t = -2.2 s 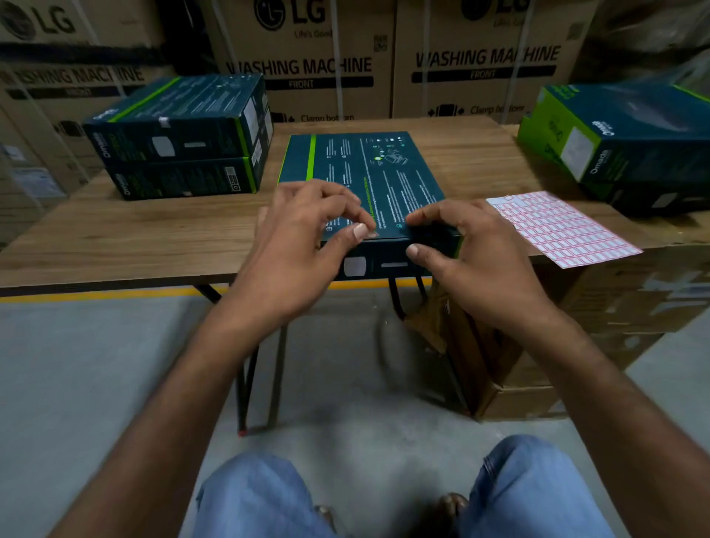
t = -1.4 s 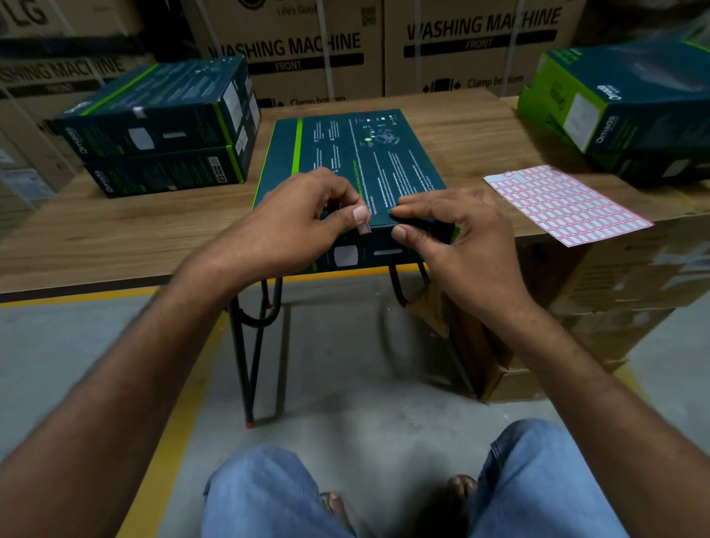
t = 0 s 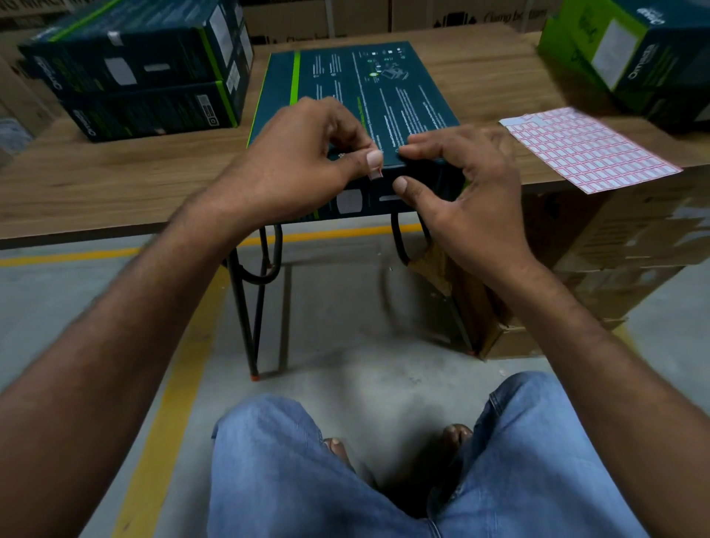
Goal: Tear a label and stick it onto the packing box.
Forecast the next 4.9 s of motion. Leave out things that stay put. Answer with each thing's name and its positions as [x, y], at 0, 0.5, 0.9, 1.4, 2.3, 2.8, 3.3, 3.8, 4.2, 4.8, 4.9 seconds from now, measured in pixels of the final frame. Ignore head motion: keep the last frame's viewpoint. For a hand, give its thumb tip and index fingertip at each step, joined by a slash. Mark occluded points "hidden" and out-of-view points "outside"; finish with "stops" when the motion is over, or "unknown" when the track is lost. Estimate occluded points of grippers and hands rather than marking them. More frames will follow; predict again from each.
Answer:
left hand: [382, 149]/[379, 162] [384, 151]/[382, 149] [382, 154]/[382, 151] [375, 138]/[377, 162] [375, 171]/[372, 166] [369, 172]/[360, 147] [366, 173]/[366, 152] [362, 164]/[359, 151] [363, 163]/[358, 159] [368, 164]/[360, 162] [369, 160]/[361, 156]
right hand: [400, 178]/[406, 150] [387, 178]/[406, 154] [381, 177]/[406, 156] [384, 180]/[405, 156] [400, 191]/[406, 157] stops

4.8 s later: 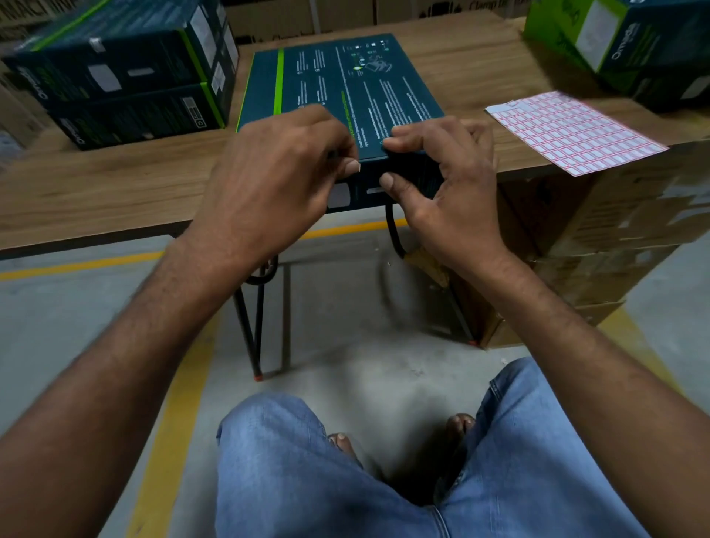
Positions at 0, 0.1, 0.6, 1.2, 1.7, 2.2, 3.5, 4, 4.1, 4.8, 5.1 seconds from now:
left hand: [353, 157]/[346, 156] [354, 153]/[346, 150] [355, 150]/[351, 142] [348, 159]/[354, 143] [356, 151]/[352, 148] [355, 151]/[352, 148] [356, 150]/[351, 146] [354, 151]/[356, 144] [357, 150]/[356, 143] [354, 144]/[350, 136] [357, 147]/[348, 132]

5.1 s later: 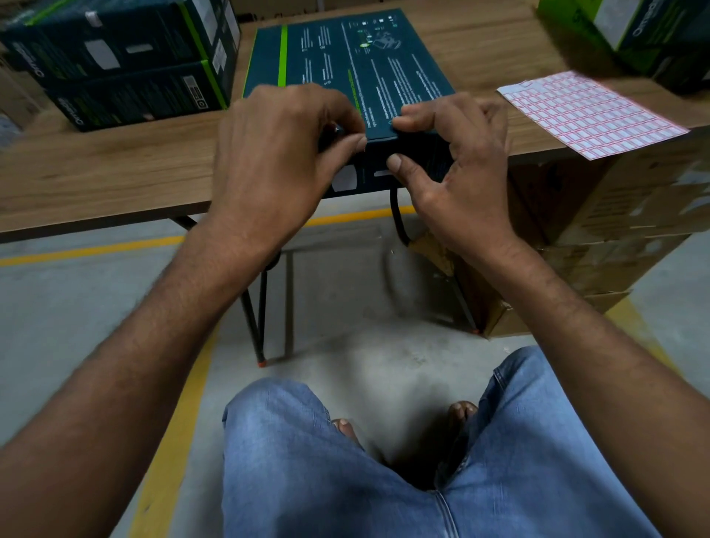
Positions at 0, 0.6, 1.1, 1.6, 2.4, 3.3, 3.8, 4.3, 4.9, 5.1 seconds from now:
left hand: [365, 126]/[355, 110] [355, 136]/[347, 135] [346, 156]/[341, 121] [364, 128]/[363, 123] [351, 136]/[351, 141] [358, 127]/[343, 108] [357, 144]/[349, 133] [352, 141]/[348, 121] [324, 162]/[316, 107] [316, 171]/[307, 122]
right hand: [395, 159]/[405, 124] [395, 158]/[406, 124] [397, 158]/[405, 126] [395, 159]/[405, 126] [395, 159]/[404, 124] [390, 165]/[404, 126] [393, 166]/[405, 126] [393, 166]/[403, 127] [393, 145]/[398, 118] [361, 145]/[364, 123]

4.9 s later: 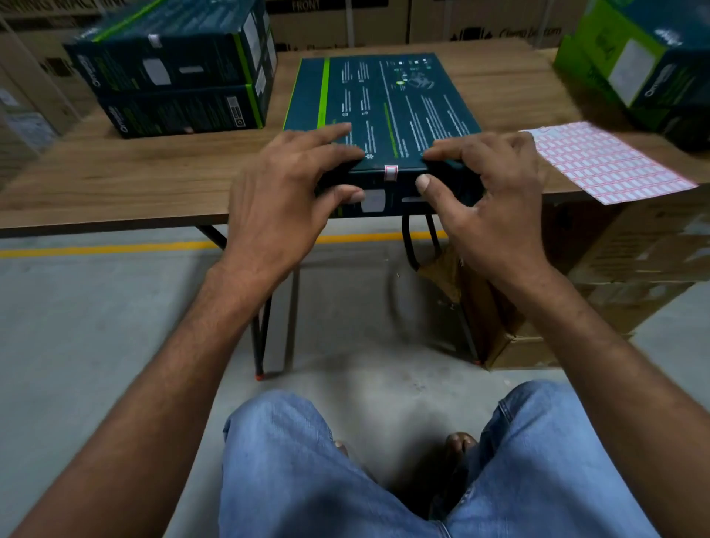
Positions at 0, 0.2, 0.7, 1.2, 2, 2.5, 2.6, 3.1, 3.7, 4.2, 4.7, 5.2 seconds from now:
teal and green Omada box: [379, 125] [375, 126] [369, 127] [371, 126] [371, 123] [370, 123] [369, 124] [371, 122] [368, 124] [368, 125] [371, 125] [382, 80]
small red-bordered white label: [390, 172] [390, 171] [392, 172] [392, 173] [393, 172] [393, 172] [393, 172] [393, 172] [394, 171] [392, 173] [394, 173] [401, 183]
left hand: [358, 186]/[356, 136] [349, 193]/[346, 148] [351, 188]/[339, 151] [351, 188]/[338, 152] [344, 191]/[339, 154] [305, 148]/[289, 125] [306, 151]/[302, 130] [326, 179]/[320, 147] [326, 178]/[318, 146] [327, 179]/[317, 148] [302, 135]/[280, 127] [308, 150]/[266, 90]
right hand: [425, 176]/[431, 152] [396, 174]/[399, 153] [404, 175]/[399, 148] [405, 173]/[401, 146] [407, 196]/[392, 150] [409, 136]/[430, 117] [406, 141]/[422, 122] [402, 169]/[415, 132] [397, 176]/[395, 147] [391, 175]/[387, 149] [430, 125]/[449, 100] [433, 141]/[460, 107]

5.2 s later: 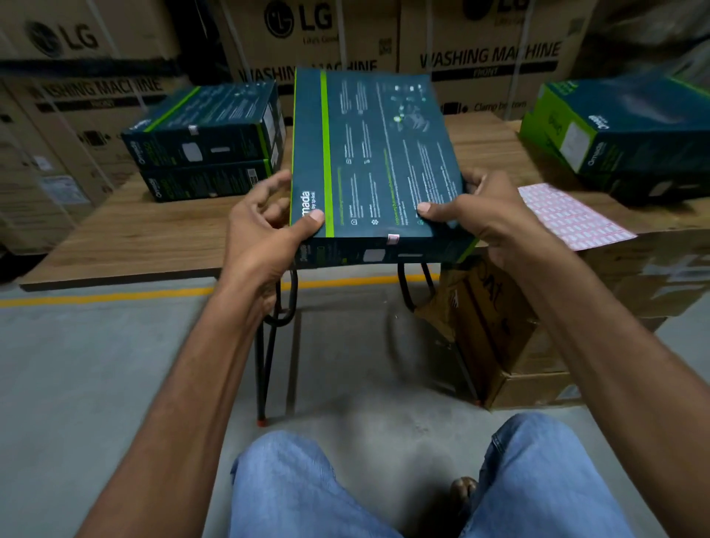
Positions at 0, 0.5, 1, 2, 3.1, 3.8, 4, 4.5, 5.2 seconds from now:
teal and green Omada box: [375, 164] [370, 65] [370, 87] [385, 93] [362, 138] [392, 69] [403, 68] [394, 127] [380, 202]
small red-bordered white label: [393, 238] [380, 213] hidden hidden hidden hidden hidden hidden hidden
left hand: [318, 217]/[286, 173] [312, 191]/[278, 133] [319, 123]/[260, 98] outside [323, 149]/[297, 83] [364, 57]/outside [389, 73]/[363, 54] [362, 163]/[369, 140] [333, 219]/[345, 206]
right hand: [416, 207]/[437, 180] [412, 165]/[454, 114] [418, 134]/[470, 80] outside [421, 147]/[459, 33] [428, 126]/[480, 32] [425, 120]/[491, 46] [394, 143]/[413, 162] [395, 240]/[416, 263]

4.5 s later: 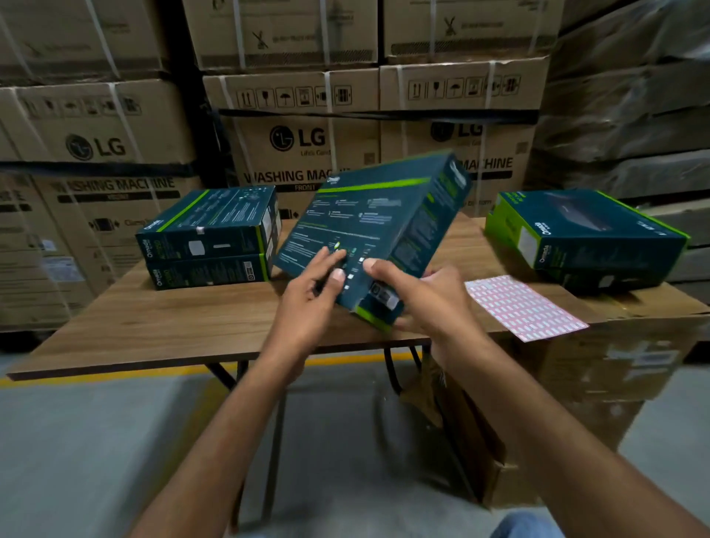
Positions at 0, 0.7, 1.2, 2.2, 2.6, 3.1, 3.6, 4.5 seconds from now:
teal and green Omada box: [372, 233] [361, 294] [353, 294] [356, 286] [340, 291] stops
left hand: [343, 269]/[348, 249] [317, 313]/[328, 302] [346, 342]/[343, 315] [363, 323]/[363, 312] [458, 303]/[458, 298] [495, 296]/[494, 295] [504, 302]/[490, 304] [505, 304]/[488, 302]
right hand: [367, 258]/[385, 268] [371, 334]/[391, 355] [387, 336]/[384, 308] [427, 318]/[424, 307] [506, 306]/[502, 299] [491, 270]/[482, 268] [479, 279]/[475, 279] [480, 274]/[481, 280]

